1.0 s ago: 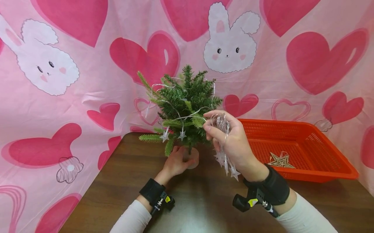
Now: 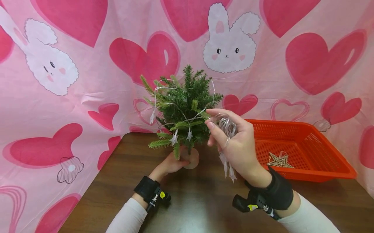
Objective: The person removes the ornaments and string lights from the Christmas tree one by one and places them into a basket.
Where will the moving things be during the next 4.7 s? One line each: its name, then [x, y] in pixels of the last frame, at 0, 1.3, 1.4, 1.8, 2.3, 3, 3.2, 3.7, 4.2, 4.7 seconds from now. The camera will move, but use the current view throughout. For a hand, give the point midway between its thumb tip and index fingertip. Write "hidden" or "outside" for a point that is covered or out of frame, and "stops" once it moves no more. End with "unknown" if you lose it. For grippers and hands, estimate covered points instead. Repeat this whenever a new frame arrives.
star string lights: [226, 131] [231, 134] [231, 134] [232, 135] [229, 134] [212, 147] [210, 149] [217, 143] [220, 141] [221, 142]
right hand: [208, 119] [211, 124] [211, 125] [213, 125] [213, 126] [200, 148] [199, 152] [204, 145] stops

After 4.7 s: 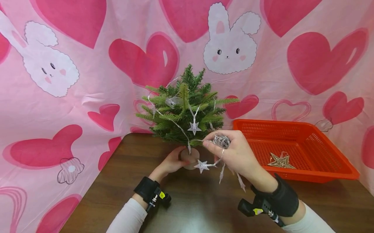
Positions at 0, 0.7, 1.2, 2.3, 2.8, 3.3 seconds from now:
star string lights: [221, 143] [225, 151] [224, 156] [222, 152] [220, 152] [224, 150]
right hand: [203, 144] [211, 145] [213, 151] [207, 148] [201, 145] [203, 141]

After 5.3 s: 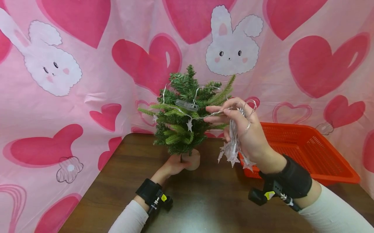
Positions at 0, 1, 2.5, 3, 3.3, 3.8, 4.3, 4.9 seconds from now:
star string lights: [233, 133] [223, 128] [221, 118] [228, 111] [230, 108] [232, 108] [234, 105] [240, 98]
right hand: [224, 110] [211, 107] [202, 112] [208, 109] [211, 106] [217, 100] [219, 97] [221, 93]

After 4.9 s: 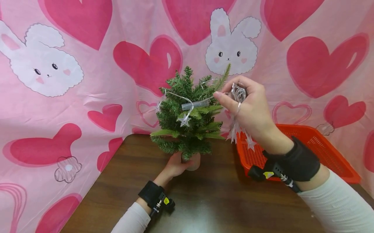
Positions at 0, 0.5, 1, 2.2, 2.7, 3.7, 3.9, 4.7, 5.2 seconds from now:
star string lights: [238, 98] [238, 92] [242, 93] [231, 102] [234, 106] [224, 96] [223, 96] [227, 94] [225, 93]
right hand: [219, 93] [213, 92] [217, 93] [211, 110] [215, 97] [207, 97] [204, 99] [207, 92] [205, 95]

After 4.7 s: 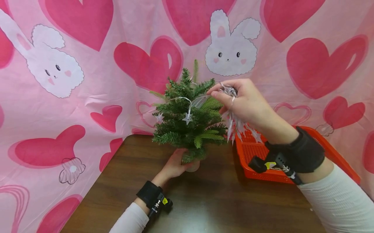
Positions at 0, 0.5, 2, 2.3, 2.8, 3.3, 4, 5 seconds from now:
star string lights: [230, 96] [228, 94] [228, 111] [229, 111] [232, 117] [226, 110] [224, 113] [229, 115]
right hand: [210, 94] [207, 97] [220, 89] [219, 89] [214, 100] [206, 115] [208, 123] [213, 97]

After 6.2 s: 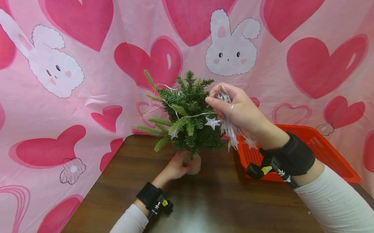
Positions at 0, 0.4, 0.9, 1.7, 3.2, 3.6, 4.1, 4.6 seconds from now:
star string lights: [225, 111] [221, 109] [221, 110] [222, 112] [236, 111] [236, 104] [243, 105] [247, 105]
right hand: [208, 99] [204, 112] [206, 115] [201, 114] [219, 100] [216, 105] [218, 100] [223, 105]

